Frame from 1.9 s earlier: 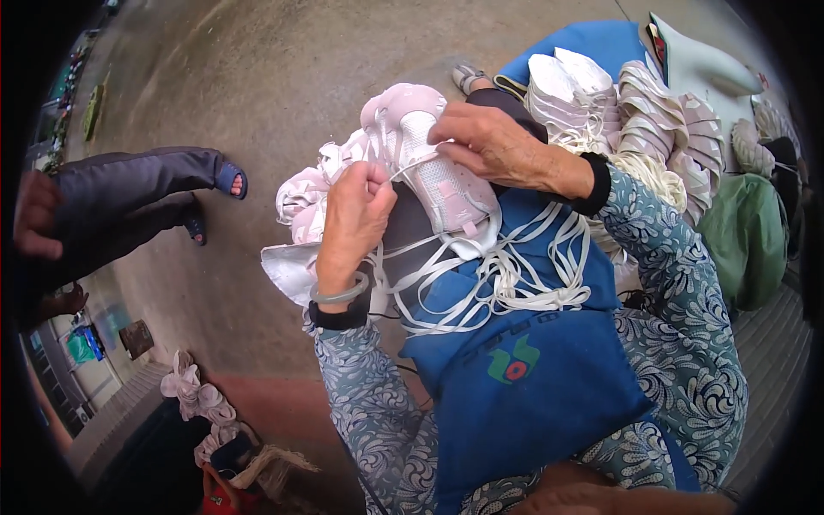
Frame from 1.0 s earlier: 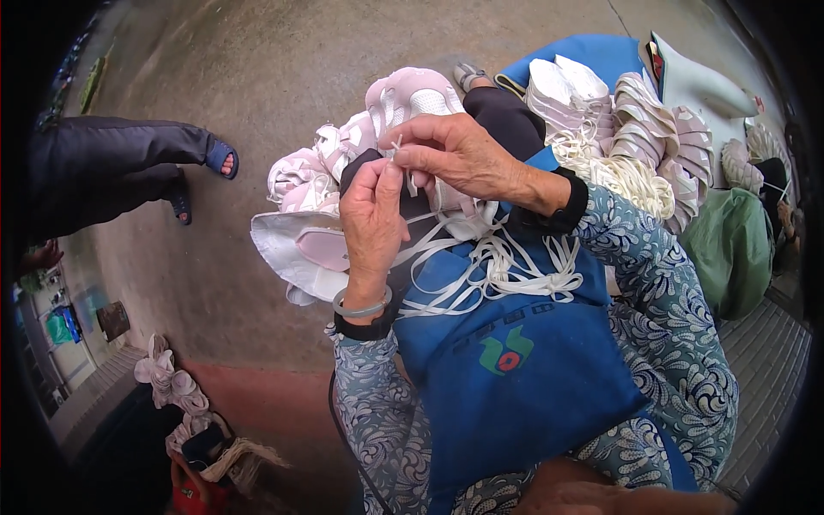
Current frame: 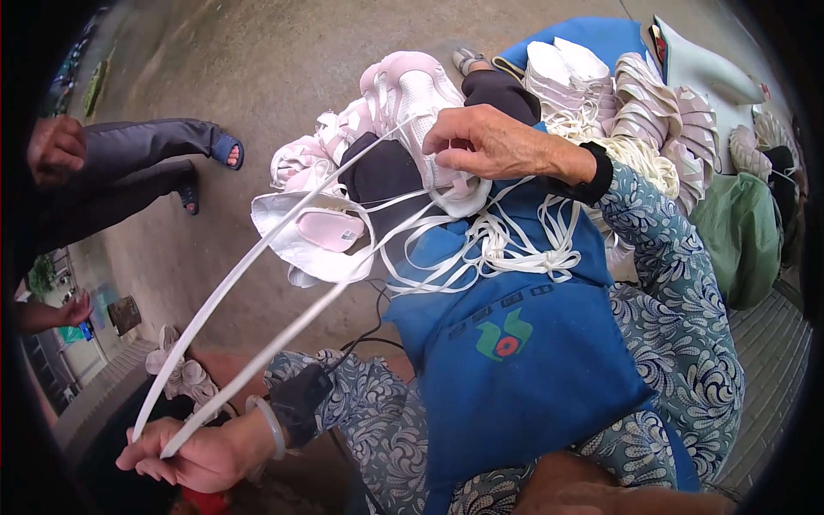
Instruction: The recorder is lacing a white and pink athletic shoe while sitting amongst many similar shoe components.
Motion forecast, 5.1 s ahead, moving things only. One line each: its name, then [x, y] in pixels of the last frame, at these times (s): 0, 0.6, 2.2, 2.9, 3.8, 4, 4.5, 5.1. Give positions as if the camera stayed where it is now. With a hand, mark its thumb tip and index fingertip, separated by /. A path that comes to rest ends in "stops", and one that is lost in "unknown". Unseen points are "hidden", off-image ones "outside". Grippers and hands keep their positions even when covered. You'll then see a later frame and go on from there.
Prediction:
flat white shoelace: [277, 229] [283, 223] [450, 108] [421, 118] [418, 119] [421, 119] stops
left hand: [137, 460]/[153, 472] [148, 463]/[152, 467] [162, 295]/[157, 279] [400, 128]/[395, 130] [403, 128]/[398, 121] [407, 132]/[402, 127] [400, 126]/[394, 127] [403, 132]/[398, 132]
right hand: [447, 158]/[434, 150] [482, 206]/[497, 197] unknown

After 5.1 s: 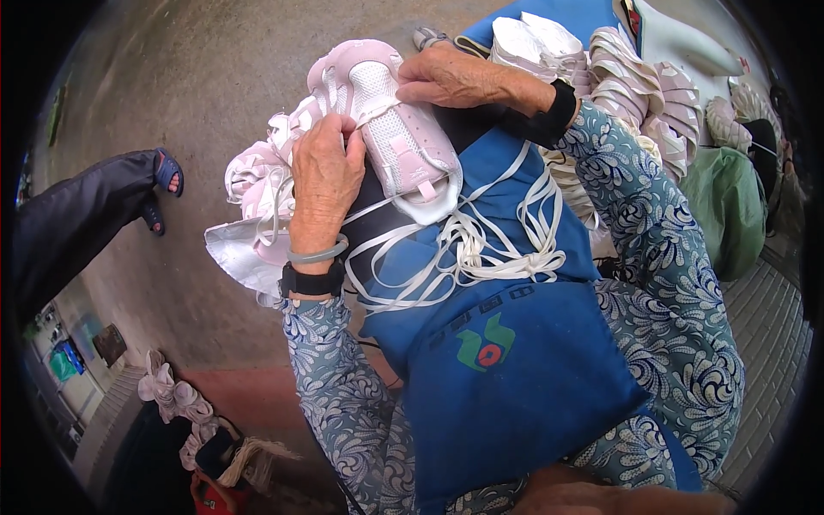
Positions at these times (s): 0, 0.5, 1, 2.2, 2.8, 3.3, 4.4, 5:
left hand: [355, 132]/[351, 133] [359, 136]/[355, 137] [360, 137]/[353, 142] [352, 141]/[353, 140] [348, 128]/[347, 129] [347, 124]/[345, 125] [379, 131]/[367, 105] [373, 139]/[356, 124]
right hand: [400, 92]/[416, 91] [411, 107]/[421, 98] [425, 97]/[425, 86] [427, 97]/[420, 92] [412, 100]/[412, 92] [402, 91]/[406, 89] [425, 108]/[421, 96] [401, 116]/[397, 105]

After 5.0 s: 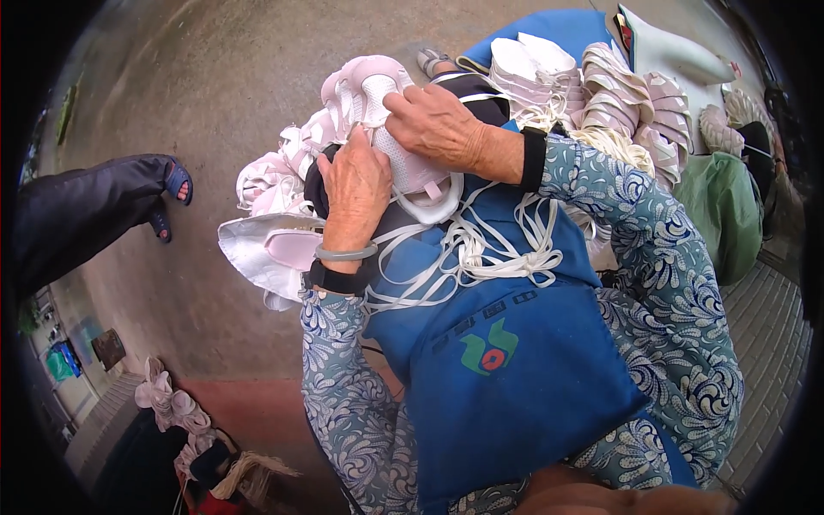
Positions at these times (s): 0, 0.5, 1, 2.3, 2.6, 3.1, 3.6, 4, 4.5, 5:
left hand: [381, 151]/[365, 137] [396, 151]/[365, 130] [374, 148]/[369, 124] [375, 147]/[369, 128] [376, 143]/[369, 131] [374, 128]/[365, 120] [372, 121]/[374, 127] [381, 132]/[365, 119] [371, 148]/[368, 124] [376, 148]/[370, 135]
right hand: [408, 130]/[405, 119] [390, 159]/[389, 150] [397, 146]/[401, 133] [386, 138]/[401, 130] [389, 129]/[400, 123] [388, 122]/[404, 119] [386, 121]/[404, 120] [384, 123]/[401, 121] [385, 136]/[399, 131] [397, 138]/[406, 135]

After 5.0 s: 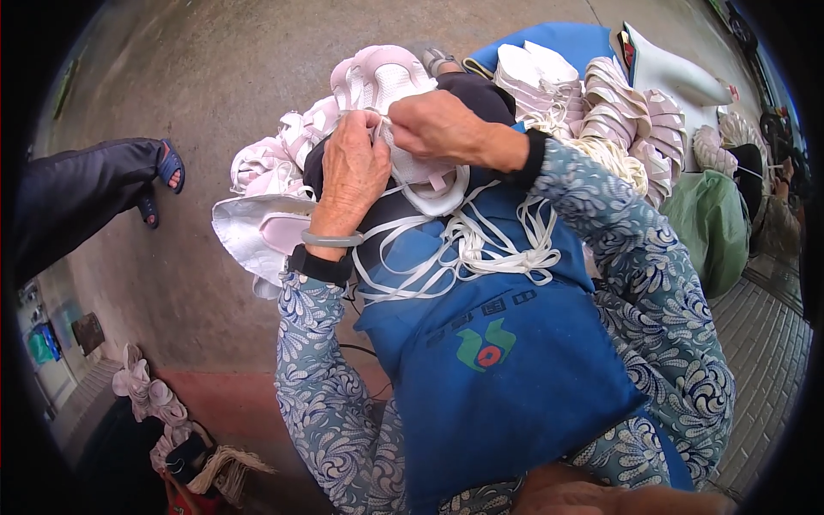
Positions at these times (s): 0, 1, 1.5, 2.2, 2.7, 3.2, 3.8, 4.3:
flat white shoelace: [384, 118] [496, 143] [441, 166] [418, 221] [405, 155] [418, 171] [420, 179] [424, 194]
left hand: [379, 137]/[374, 124] [534, 284]/[535, 273] [380, 115]/[375, 112] [410, 135]/[429, 153] [427, 163]/[427, 177] [434, 183]/[439, 196] [436, 200]/[441, 218] [446, 220]/[449, 238]
right hand: [402, 129]/[411, 126] [521, 174]/[511, 202] [476, 220]/[472, 247] [450, 340]/[467, 317] [435, 141]/[430, 110] [424, 123]/[418, 104] [431, 134]/[422, 111] [433, 162]/[432, 118]

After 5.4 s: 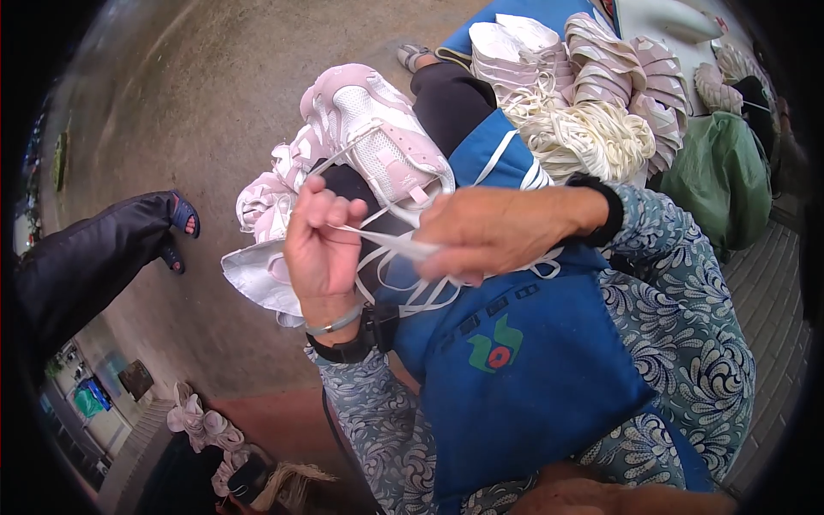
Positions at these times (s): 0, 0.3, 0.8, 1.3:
flat white shoelace: [360, 232] [378, 157] [377, 203] [439, 205]
left hand: [298, 191]/[316, 180] [257, 211]/[262, 201] [255, 221]/[265, 216] [463, 232]/[464, 231]
right hand: [434, 273]/[450, 270] [486, 97]/[491, 135] [501, 120]/[502, 151] [398, 178]/[403, 167]

